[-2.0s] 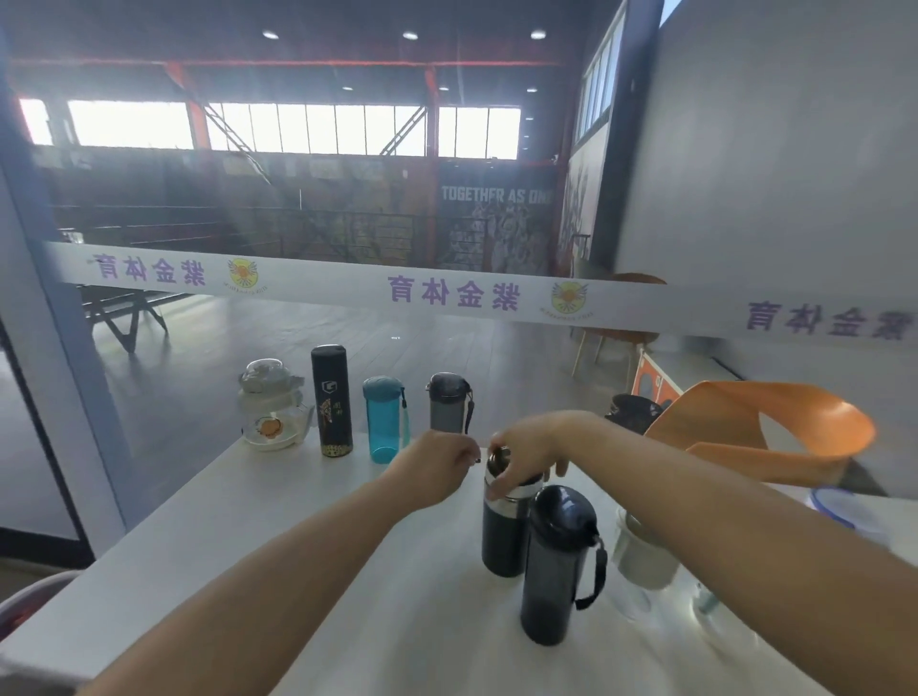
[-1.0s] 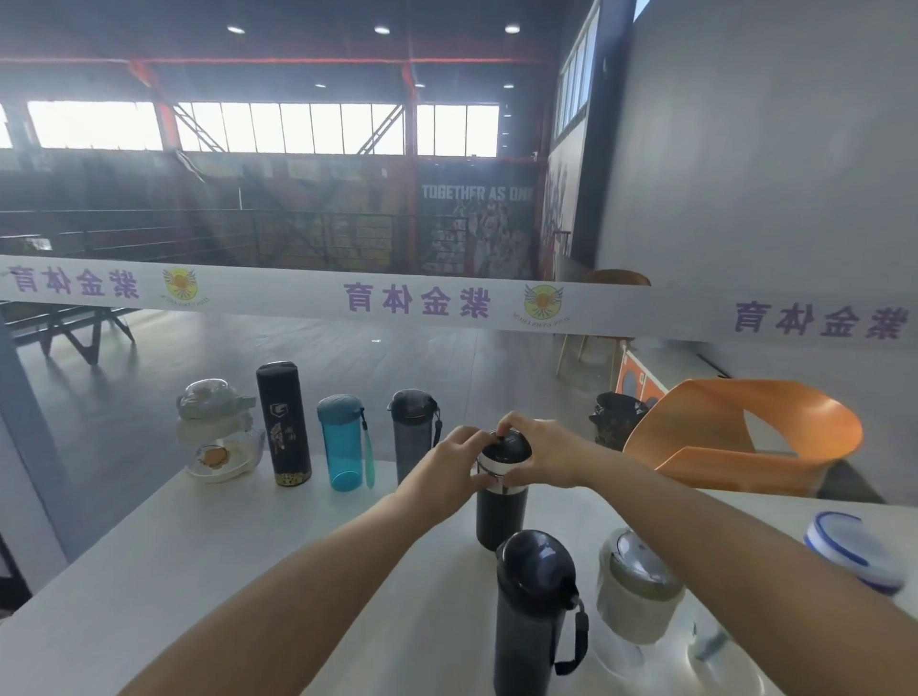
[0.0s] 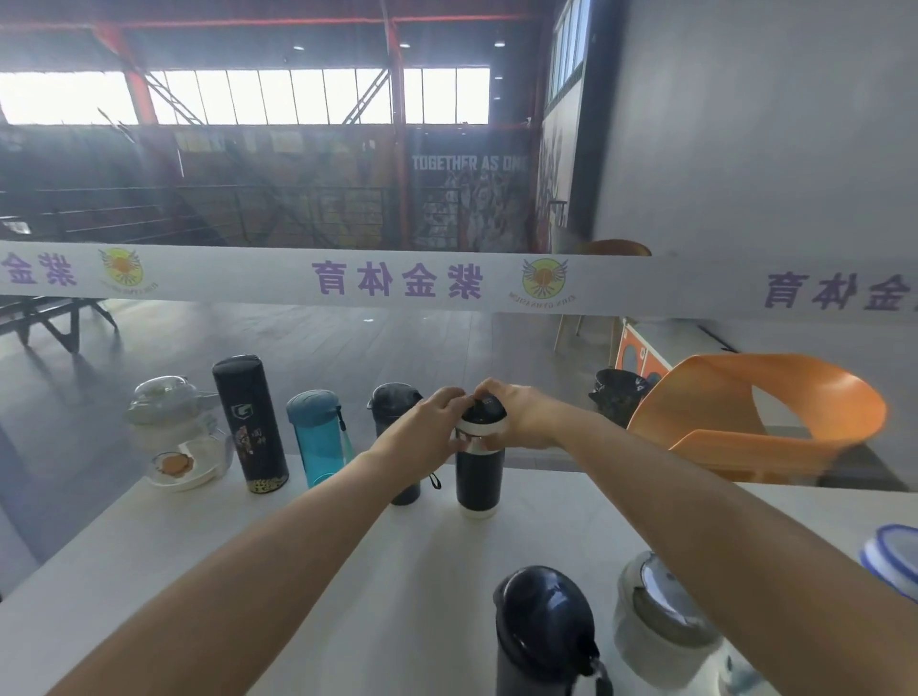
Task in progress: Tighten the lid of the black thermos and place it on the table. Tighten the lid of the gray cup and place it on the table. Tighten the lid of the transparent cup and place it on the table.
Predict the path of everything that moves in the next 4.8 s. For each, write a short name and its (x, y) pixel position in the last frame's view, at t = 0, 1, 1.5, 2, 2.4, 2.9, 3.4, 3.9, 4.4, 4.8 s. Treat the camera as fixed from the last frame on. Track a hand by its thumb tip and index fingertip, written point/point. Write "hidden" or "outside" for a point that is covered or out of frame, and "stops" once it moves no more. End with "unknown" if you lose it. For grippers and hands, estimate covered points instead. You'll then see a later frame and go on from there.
dark gray cup with strap: (545, 663) (528, 584) (575, 486) (561, 468) (564, 467) (560, 458) stops
transparent cup with beige sleeve: (663, 631) (663, 631) (663, 631) (663, 631) (663, 631) (653, 633) (663, 541) (660, 524) (668, 495) (661, 489)
left hand: (471, 435)/(476, 392) (552, 586)/(555, 516) (601, 463)/(591, 428) (583, 442)/(572, 414) (597, 435)/(588, 391) (707, 667)/(704, 571) (708, 534)/(698, 496) (714, 506)/(699, 473) (703, 486)/(695, 452) (688, 476)/(684, 448)
right hand: (477, 447)/(473, 401) (618, 537)/(602, 506) (608, 466)/(595, 435) (592, 436)/(589, 424) (612, 427)/(605, 407) (743, 585)/(726, 556) (754, 506)/(741, 495) (709, 509)/(692, 465) (700, 486)/(689, 446) (698, 481)/(687, 443)

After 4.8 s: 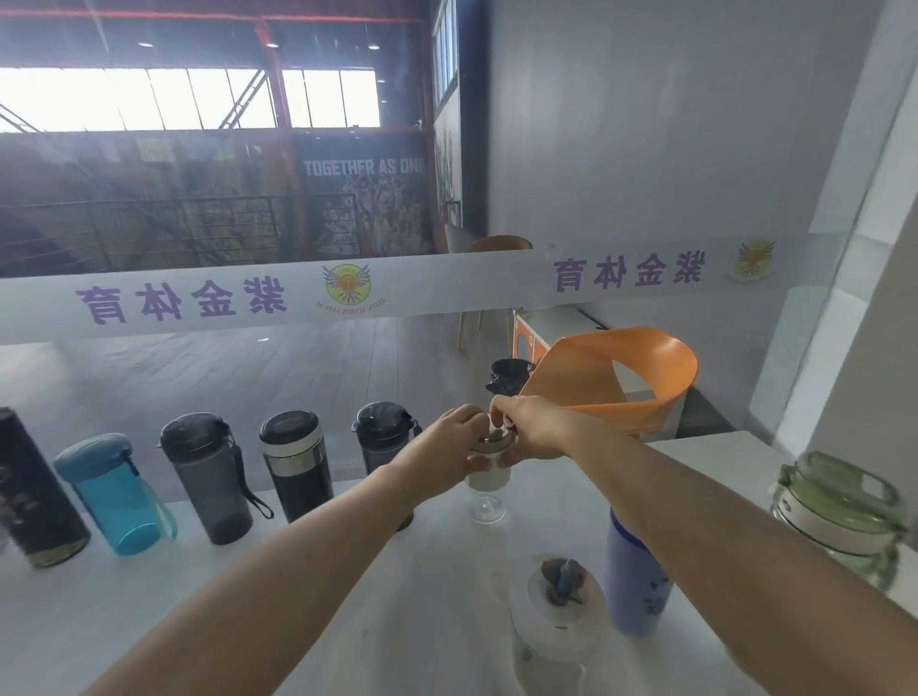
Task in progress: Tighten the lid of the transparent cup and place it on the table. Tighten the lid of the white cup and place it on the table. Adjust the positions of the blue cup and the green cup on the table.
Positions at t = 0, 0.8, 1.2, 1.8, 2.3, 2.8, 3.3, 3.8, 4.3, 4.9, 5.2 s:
white-lidded cup with straw: (555, 629) (556, 628) (560, 581) (567, 558) (575, 505) (570, 476) (580, 499) (576, 469) stops
blue cup with white lid: (638, 571) (638, 571) (638, 571) (638, 571) (638, 571) (638, 571) (638, 571) (676, 559) (662, 541) (698, 512) (700, 517)
tall green translucent bottle: (825, 548) (825, 548) (825, 548) (825, 548) (825, 548) (825, 548) (825, 548) (832, 604) (792, 571) (855, 531) (858, 531)
left hand: (492, 460)/(489, 433) (579, 692)/(574, 565) (594, 621)/(579, 530) (577, 586)/(565, 531) (575, 509)/(576, 479) (564, 470)/(565, 448) (616, 442)/(625, 429) (724, 563)/(700, 502) (725, 624)/(664, 547) (745, 582)/(690, 521) (719, 602)/(658, 527)
right hand: (501, 462)/(492, 427) (628, 577)/(612, 493) (657, 547)/(639, 485) (594, 569)/(564, 497) (602, 505)/(572, 469) (594, 467)/(564, 435) (661, 410)/(617, 373) (819, 550)/(867, 422) (771, 649)/(817, 570) (823, 588)/(870, 532) (851, 637)/(908, 612)

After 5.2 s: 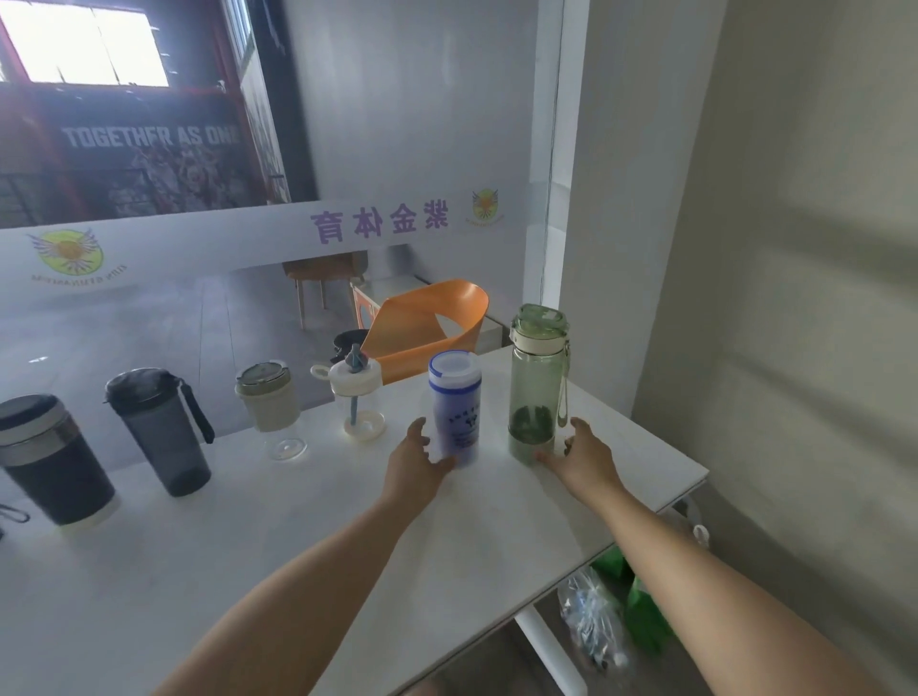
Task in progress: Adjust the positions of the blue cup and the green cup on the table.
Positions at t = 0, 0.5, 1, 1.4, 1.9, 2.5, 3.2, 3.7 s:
blue cup with white lid: (456, 408) (459, 407) (427, 370) (422, 363) stops
tall green translucent bottle: (536, 385) (538, 381) (538, 381) (538, 381) (538, 381) (535, 378) (487, 335) (485, 336)
left hand: (459, 459)/(421, 421) (411, 496)/(409, 482) (410, 488)/(413, 464) (410, 487)/(412, 462) (420, 484)/(419, 474) (468, 480)/(469, 462) (462, 453)/(465, 436) (459, 452)/(463, 437)
right hand: (530, 452)/(568, 429) (432, 459)/(473, 426) (413, 410)/(437, 392) (403, 405)/(431, 386) (459, 462)/(473, 448) (511, 440)/(542, 420) (468, 385)/(493, 370) (472, 394)/(494, 380)

